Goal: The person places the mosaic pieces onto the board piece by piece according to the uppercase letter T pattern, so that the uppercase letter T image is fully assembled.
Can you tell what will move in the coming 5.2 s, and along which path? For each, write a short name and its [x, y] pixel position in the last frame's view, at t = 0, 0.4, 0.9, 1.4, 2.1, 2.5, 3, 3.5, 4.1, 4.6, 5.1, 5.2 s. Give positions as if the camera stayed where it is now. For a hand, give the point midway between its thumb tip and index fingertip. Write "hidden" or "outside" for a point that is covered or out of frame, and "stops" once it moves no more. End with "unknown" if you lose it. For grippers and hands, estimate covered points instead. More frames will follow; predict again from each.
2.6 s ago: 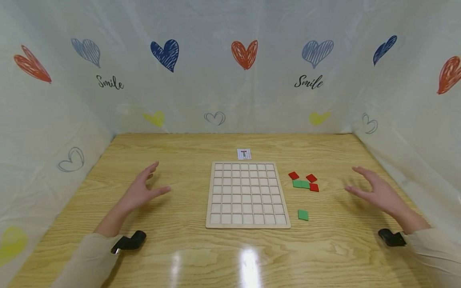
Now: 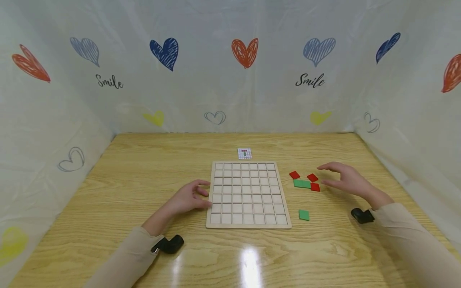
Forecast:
red square mosaic tile: [295, 175] [295, 175] [295, 175] [295, 175] [295, 175] [294, 175] [293, 175] [293, 173] [292, 173] [286, 172] [278, 171] [276, 171]
right hand: [321, 177] [317, 175] [312, 175] [306, 173] [296, 174] [294, 176] [293, 177] [294, 176] [292, 175] [285, 175] [277, 174] [276, 174]

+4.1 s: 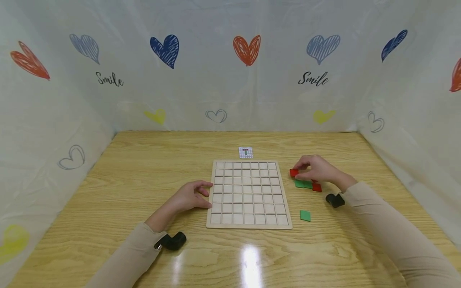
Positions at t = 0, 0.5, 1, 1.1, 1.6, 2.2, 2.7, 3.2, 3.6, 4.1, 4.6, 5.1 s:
red square mosaic tile: [294, 173] [287, 172] [280, 171] [277, 171] [271, 169] [263, 166] [255, 166] [248, 166] [242, 168] [238, 170] stops
right hand: [294, 175] [287, 175] [279, 174] [277, 174] [270, 172] [263, 170] [254, 169] [247, 169] [241, 171] [236, 173] stops

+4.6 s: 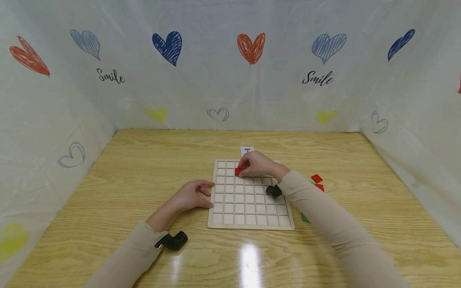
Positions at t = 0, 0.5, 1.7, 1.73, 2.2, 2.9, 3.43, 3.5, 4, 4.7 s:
right hand: [237, 174] [237, 174] [246, 171] [246, 171] [255, 168] [269, 168] [280, 167] [281, 167] [289, 170] [301, 173]

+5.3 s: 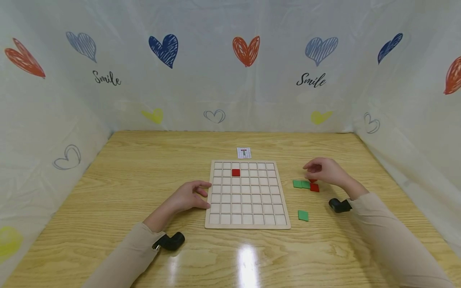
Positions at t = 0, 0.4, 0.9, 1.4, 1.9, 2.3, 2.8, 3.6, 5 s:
red square mosaic tile: [312, 181] [312, 181] [312, 181] [311, 178] [310, 177] [309, 177] [306, 175] [292, 170] [269, 167]
right hand: [305, 174] [311, 176] [314, 177] [311, 179] [310, 180] [309, 179] [305, 178] [291, 172] [267, 169]

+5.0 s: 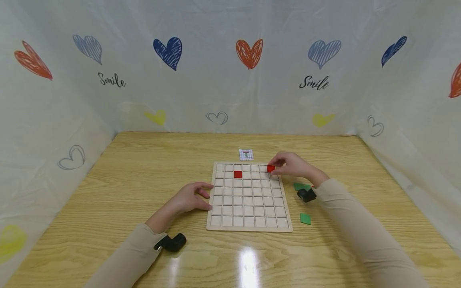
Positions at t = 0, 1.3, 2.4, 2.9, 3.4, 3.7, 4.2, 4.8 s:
red square mosaic tile: [271, 169] [251, 170] [246, 174] stops
right hand: [269, 171] [249, 173] [243, 176] [247, 174] [258, 173] [265, 174] [278, 174] [290, 179]

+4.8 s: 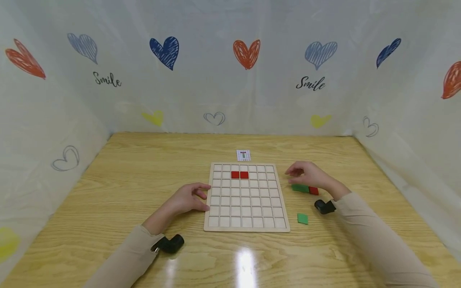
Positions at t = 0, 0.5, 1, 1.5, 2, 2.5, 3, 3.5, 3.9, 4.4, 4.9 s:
red square mosaic tile: [313, 190] [313, 190] [313, 190] [313, 190] [314, 190] [313, 189] [313, 188] [311, 185] [307, 181] [298, 179] [290, 176]
right hand: [287, 179] [296, 181] [304, 184] [311, 188] [312, 191] [312, 191] [312, 191] [310, 187] [306, 184] [297, 181] [288, 179]

